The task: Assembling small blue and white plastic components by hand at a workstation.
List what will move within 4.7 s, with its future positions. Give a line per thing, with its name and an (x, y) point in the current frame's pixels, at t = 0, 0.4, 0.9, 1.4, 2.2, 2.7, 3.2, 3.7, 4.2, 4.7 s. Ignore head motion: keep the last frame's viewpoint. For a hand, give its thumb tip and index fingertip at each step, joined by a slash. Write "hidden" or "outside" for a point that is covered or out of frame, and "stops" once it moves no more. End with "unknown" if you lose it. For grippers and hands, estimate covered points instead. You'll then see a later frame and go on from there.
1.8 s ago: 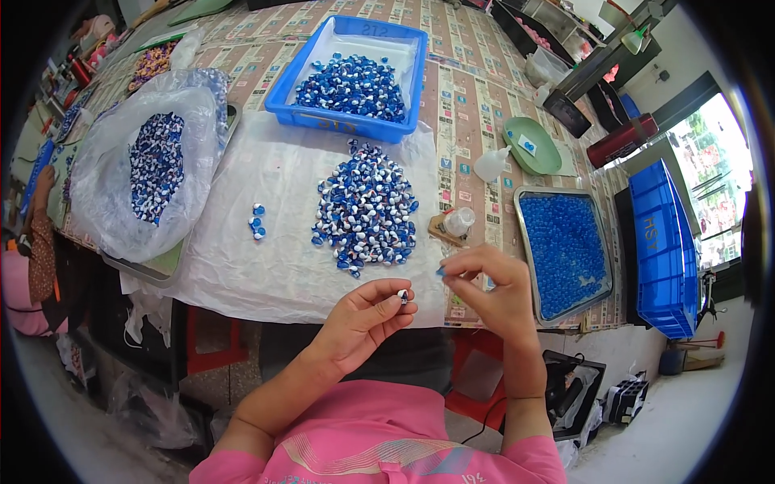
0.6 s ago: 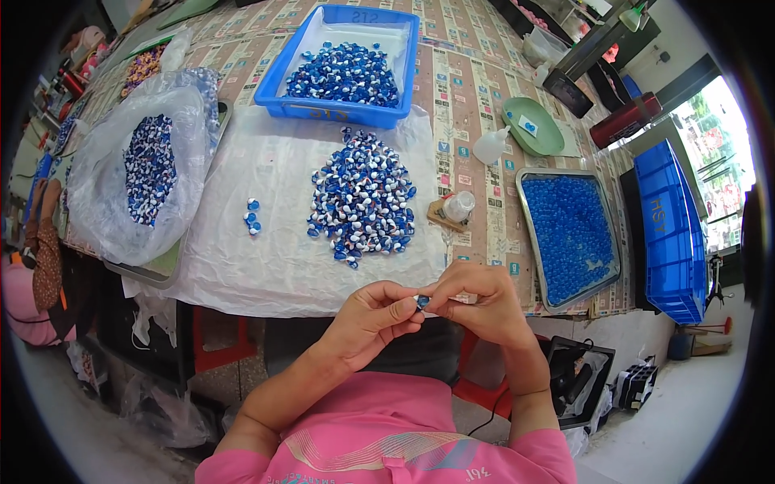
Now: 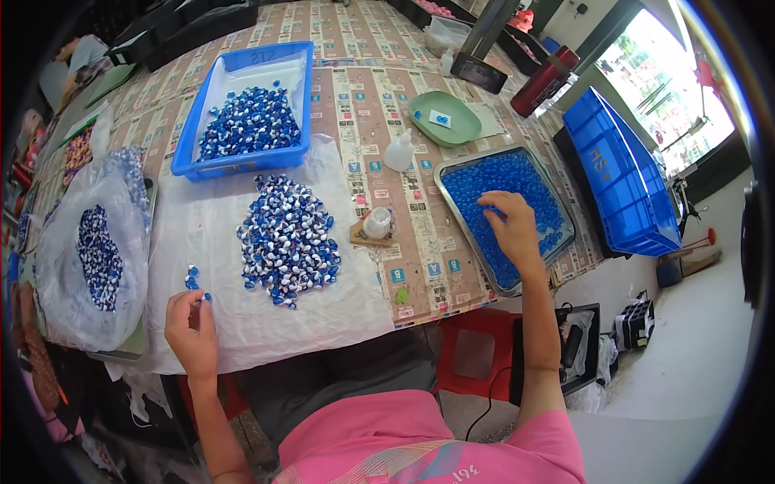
blue and white plastic shell: hidden hidden (245, 283) (274, 298) (345, 310) (341, 314) (336, 313) (343, 309) (351, 321) (307, 320)
translucent blue plastic insert: hidden hidden (457, 210) (405, 267) (393, 273) (390, 234) (373, 214) (350, 296) (353, 316) (309, 320)
left hand: (206, 305)/(202, 295) (228, 308)/(226, 296) (237, 295)/(234, 282) (265, 305)/(268, 294) (330, 317)/(337, 304) (325, 322)/(333, 304) (318, 318)/(332, 300) (324, 312)/(336, 298) (333, 321)/(343, 307) (292, 322)/(294, 314)
right hand: (489, 211)/(485, 198) (460, 206)/(455, 197) (462, 219)/(455, 206) (403, 278)/(399, 261) (398, 282)/(390, 268) (392, 241)/(387, 229) (374, 219)/(368, 208) (361, 299)/(351, 286) (363, 322)/(355, 314) (392, 292)/(382, 275)

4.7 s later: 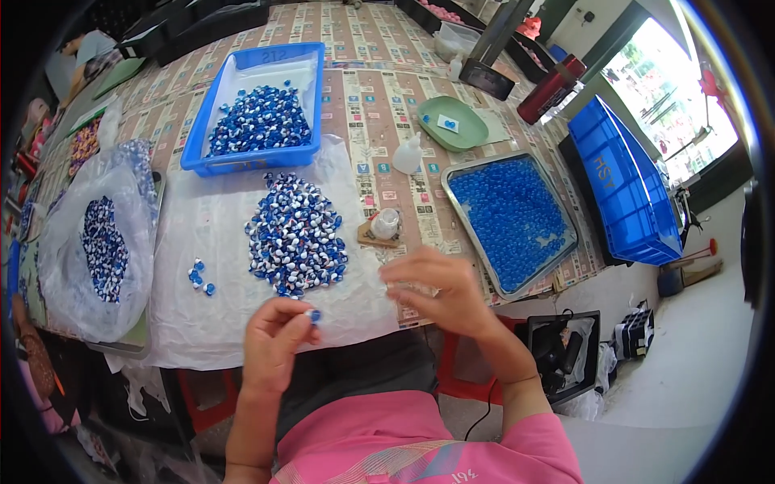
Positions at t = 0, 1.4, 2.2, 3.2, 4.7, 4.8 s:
blue and white plastic shell: (314, 316) (204, 283) (204, 283) (204, 283) hidden hidden
translucent blue plastic insert: (316, 316) (205, 284) (205, 284) (205, 284) hidden hidden
blue and white plastic shell: hidden (274, 288) (355, 303) (350, 299) (361, 312) (360, 310)
translucent blue plastic insert: hidden (398, 274) (386, 278) (379, 226) (363, 309) (361, 307)
left hand: (300, 317)/(302, 309) (270, 299)/(269, 290) (349, 310)/(354, 295) (341, 305)/(349, 288) (350, 313)/(355, 303) (348, 312)/(353, 302)
right hand: (399, 290)/(390, 273) (401, 283)/(400, 268) (389, 287)/(383, 271) (388, 230)/(384, 220) (377, 314)/(371, 309) (375, 315)/(368, 305)

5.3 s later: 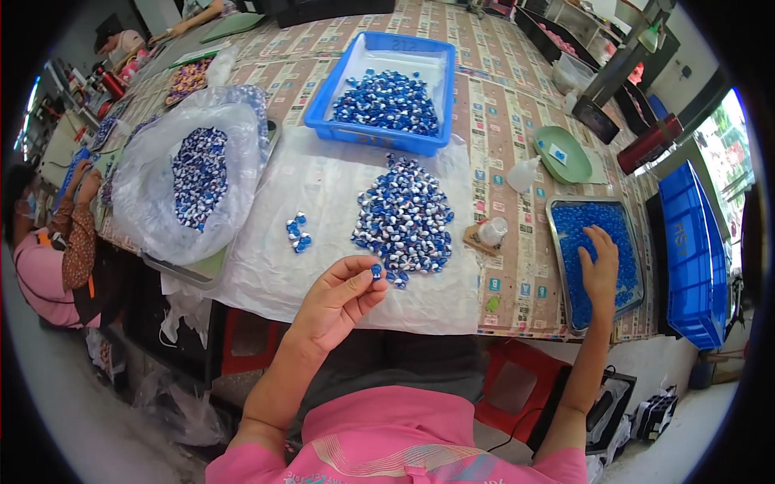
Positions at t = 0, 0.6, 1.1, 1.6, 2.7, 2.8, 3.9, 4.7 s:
blue and white plastic shell: (377, 271) (314, 250) hidden hidden hidden hidden hidden hidden
translucent blue plastic insert: (377, 270) (315, 250) hidden hidden hidden hidden hidden hidden
blue and white plastic shell: hidden hidden (396, 282) hidden (446, 299) stops
translucent blue plastic insert: hidden hidden hidden (576, 245) (482, 287) (481, 288) (498, 222) (454, 297)
left hand: (363, 275)/(370, 262) (316, 254)/(318, 242) (407, 289)/(413, 280) (402, 290)/(406, 284) (442, 302)/(448, 289) stops
right hand: (586, 248)/(588, 232) (590, 253)/(589, 243) (593, 261)/(594, 253) (585, 252)/(586, 243) (486, 296)/(481, 280) (484, 296)/(480, 279) (501, 227)/(499, 217) (460, 302)/(457, 288)

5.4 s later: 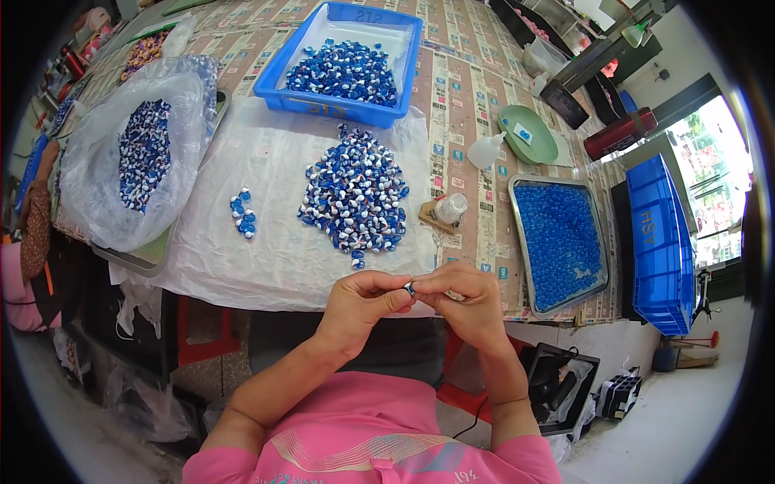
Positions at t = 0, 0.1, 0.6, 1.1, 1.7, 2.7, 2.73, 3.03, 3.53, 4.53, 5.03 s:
blue and white plastic shell: (409, 290) (409, 289) (360, 268) (262, 233) (262, 224) stops
translucent blue plastic insert: (411, 288) (411, 288) (363, 268) (264, 234) (263, 226) stops
blue and white plastic shell: hidden hidden hidden hidden hidden (399, 268) (400, 267) (402, 268) (408, 268) (422, 270) (417, 271)
translucent blue plastic insert: hidden hidden hidden hidden hidden hidden hidden (561, 258) (495, 266) (467, 255) (469, 207)
left hand: (402, 295)/(407, 279) (403, 294)/(408, 279) (353, 278)/(356, 259) (285, 242)/(286, 228) (307, 253)/(311, 239) (395, 278)/(398, 267) (395, 278)/(398, 267) (393, 275)/(396, 269) (413, 291)/(420, 280) (414, 273)/(421, 259) (409, 273)/(415, 260)
right hand: (422, 294)/(418, 282) (424, 295)/(419, 281) (517, 267)/(516, 255) (590, 386)/(575, 384) (601, 380)/(592, 386) (558, 263)/(560, 252) (560, 261)/(562, 250) (562, 262)/(565, 251) (496, 276)/(499, 259) (470, 263)/(469, 248) (475, 213)/(474, 203)

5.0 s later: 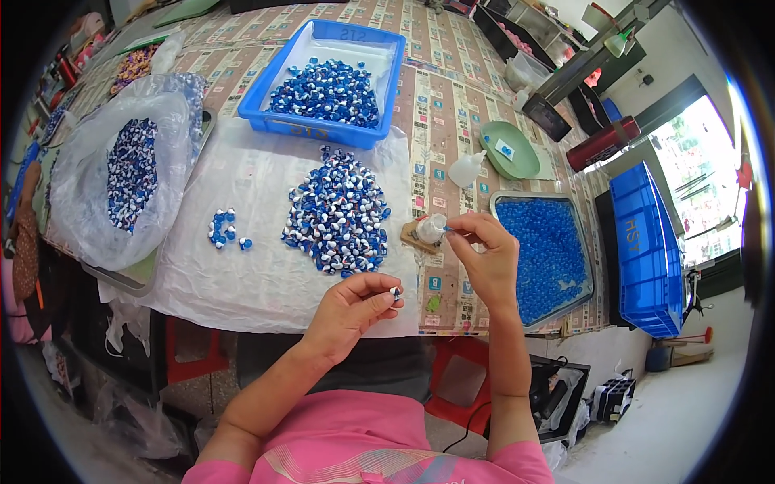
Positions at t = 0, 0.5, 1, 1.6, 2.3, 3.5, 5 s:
blue and white plastic shell: (396, 294) (394, 292) (397, 291) (400, 301) (350, 290) (266, 245) (266, 245)
translucent blue plastic insert: (447, 229) (442, 222) (404, 291) (404, 299) (352, 290) (266, 246) (266, 246)
blue and white plastic shell: hidden hidden hidden hidden hidden (338, 269) (388, 297)
translucent blue plastic insert: hidden hidden hidden hidden hidden (457, 292) (454, 260)
left hand: (388, 297)/(394, 283) (384, 296)/(392, 281) (385, 292)/(394, 281) (390, 301)/(396, 291) (353, 294)/(356, 280) (332, 277)/(334, 269) (382, 302)/(389, 287)
right hand: (453, 235)/(452, 225) (446, 229)/(446, 222) (413, 299)/(411, 292) (411, 307)/(410, 302) (494, 277)/(493, 265) (458, 301)/(458, 287) (457, 269)/(457, 257)

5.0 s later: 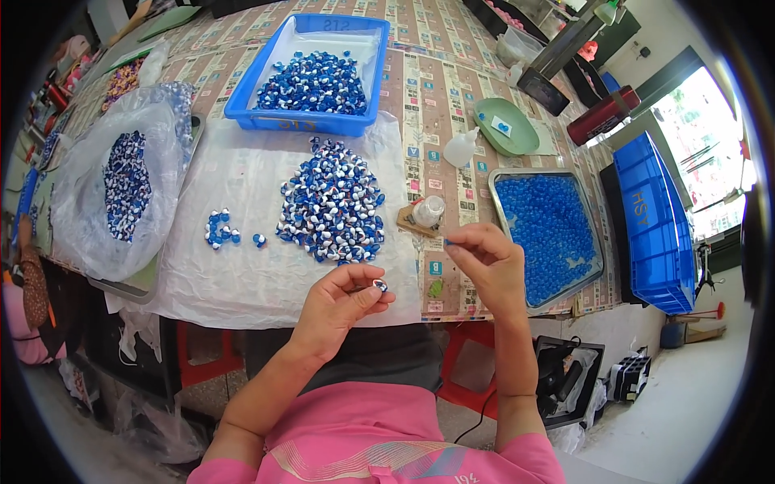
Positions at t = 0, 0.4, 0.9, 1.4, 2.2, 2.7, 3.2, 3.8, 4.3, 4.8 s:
blue and white plastic shell: (380, 286) (373, 283) (373, 281) (374, 286) (355, 283) (253, 243) hidden hidden hidden hidden
translucent blue plastic insert: (448, 242) (438, 204) (407, 251) (379, 286) (357, 283) (256, 243) hidden hidden hidden hidden
blue and white plastic shell: hidden hidden hidden hidden hidden hidden hidden hidden (295, 238) (353, 287)
left hand: (374, 291)/(382, 275) (365, 287)/(374, 272) (363, 287)/(371, 271) (366, 290)/(375, 275) (342, 286)/(343, 277) (248, 250)/(247, 237) (259, 245)/(256, 232) (282, 235)/(285, 225) (284, 246)/(292, 228) (355, 294)/(355, 279)
right hand: (452, 252)/(451, 239) (445, 209)/(443, 197) (417, 260)/(415, 247) (392, 295)/(387, 285) (443, 276)/(441, 263) (519, 223)/(518, 213) (493, 242)/(491, 233) (443, 280)/(442, 266) (445, 279)/(442, 263) (436, 278)/(435, 262)

